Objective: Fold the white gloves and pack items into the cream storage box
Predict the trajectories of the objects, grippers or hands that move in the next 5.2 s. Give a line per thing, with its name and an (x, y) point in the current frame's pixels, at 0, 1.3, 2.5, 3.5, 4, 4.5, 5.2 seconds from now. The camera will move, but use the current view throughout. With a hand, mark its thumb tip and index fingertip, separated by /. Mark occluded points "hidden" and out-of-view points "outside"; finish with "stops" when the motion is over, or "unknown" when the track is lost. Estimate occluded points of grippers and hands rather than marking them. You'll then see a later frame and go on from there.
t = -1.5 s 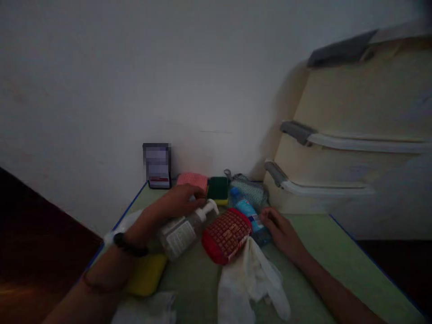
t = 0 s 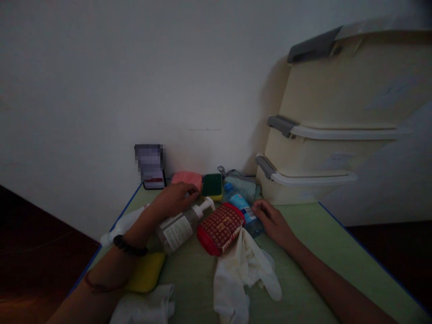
left hand: (198, 194)/(198, 196) (198, 194)/(198, 196) (194, 193)/(196, 188) (179, 202)/(174, 199) (175, 199)/(175, 188) (175, 205)/(178, 189) (191, 186)/(192, 191)
right hand: (252, 208)/(253, 213) (252, 208)/(254, 213) (253, 207)/(254, 214) (252, 208)/(253, 215) (252, 208)/(252, 213) (237, 208)/(234, 202) (248, 190)/(244, 188)

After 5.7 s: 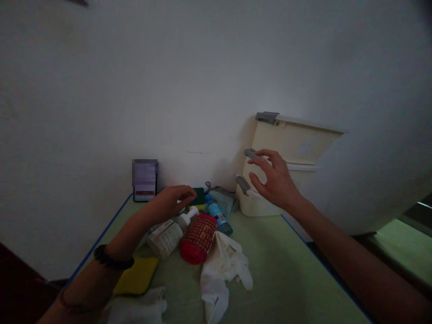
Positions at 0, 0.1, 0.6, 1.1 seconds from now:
right hand: (251, 174)/(248, 163) (256, 160)/(261, 138) (269, 137)/(285, 116) (278, 131)/(282, 120)

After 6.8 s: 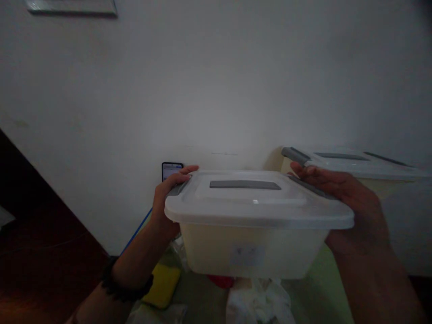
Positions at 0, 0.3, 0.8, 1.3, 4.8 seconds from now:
cream storage box: (253, 245) (239, 247) (250, 258) (246, 268) hidden
white box lid with grey handle: (253, 195) (240, 194) (253, 200) (246, 204) hidden
left hand: (190, 177)/(193, 178) (178, 177)/(177, 178) (168, 166)/(187, 185) (153, 162)/(170, 188) unknown

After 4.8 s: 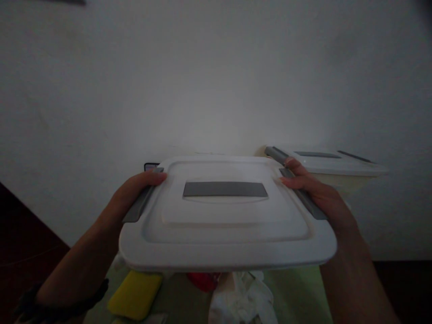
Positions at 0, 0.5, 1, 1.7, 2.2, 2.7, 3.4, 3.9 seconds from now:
cream storage box: hidden (219, 273) (215, 264) (211, 252) (210, 247) stops
white box lid with grey handle: hidden (229, 205) (232, 205) (217, 199) (216, 200) stops

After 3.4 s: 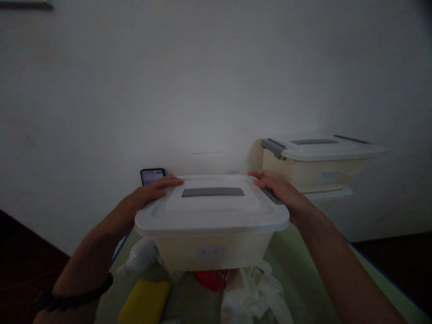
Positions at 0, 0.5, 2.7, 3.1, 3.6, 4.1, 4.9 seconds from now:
cream storage box: (212, 248) (213, 246) (215, 247) (215, 248) (214, 244) (219, 248) (220, 253)
white box lid with grey handle: (213, 200) (214, 199) (216, 200) (216, 200) (214, 198) (218, 200) (222, 203)
right hand: (254, 184)/(251, 176) (258, 188)/(256, 192) (263, 189)/(254, 197) (263, 190)/(259, 200) (265, 199)/(267, 213) (261, 180)/(253, 181) (240, 210)/(231, 193)

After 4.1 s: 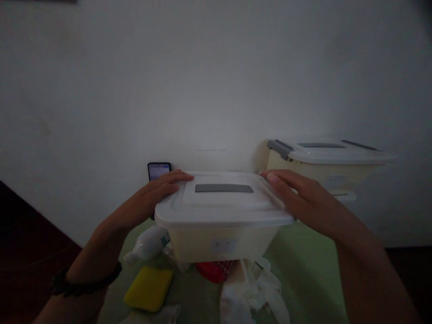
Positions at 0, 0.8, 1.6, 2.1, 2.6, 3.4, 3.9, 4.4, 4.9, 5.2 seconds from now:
cream storage box: (223, 241) (225, 246) (227, 261) (189, 268) hidden hidden hidden hidden (200, 234) (228, 221)
white box lid with grey handle: (224, 196) (228, 199) (239, 208) (240, 212) (241, 214) (238, 215) (244, 212) (244, 213) (266, 211) (299, 209)
left hand: (178, 185)/(191, 180) (182, 186)/(195, 180) (189, 177)/(190, 170) (187, 175)/(196, 172) (188, 174)/(200, 174) (189, 176)/(198, 170) unknown
right hand: (267, 179)/(258, 179) (246, 207)/(237, 190) (244, 199)/(248, 198) (240, 199)/(258, 208) (243, 194)/(258, 209) (243, 194)/(259, 209) (250, 188)/(266, 205) (243, 203)/(259, 206) (269, 194)/(282, 200) (313, 179)/(303, 194)

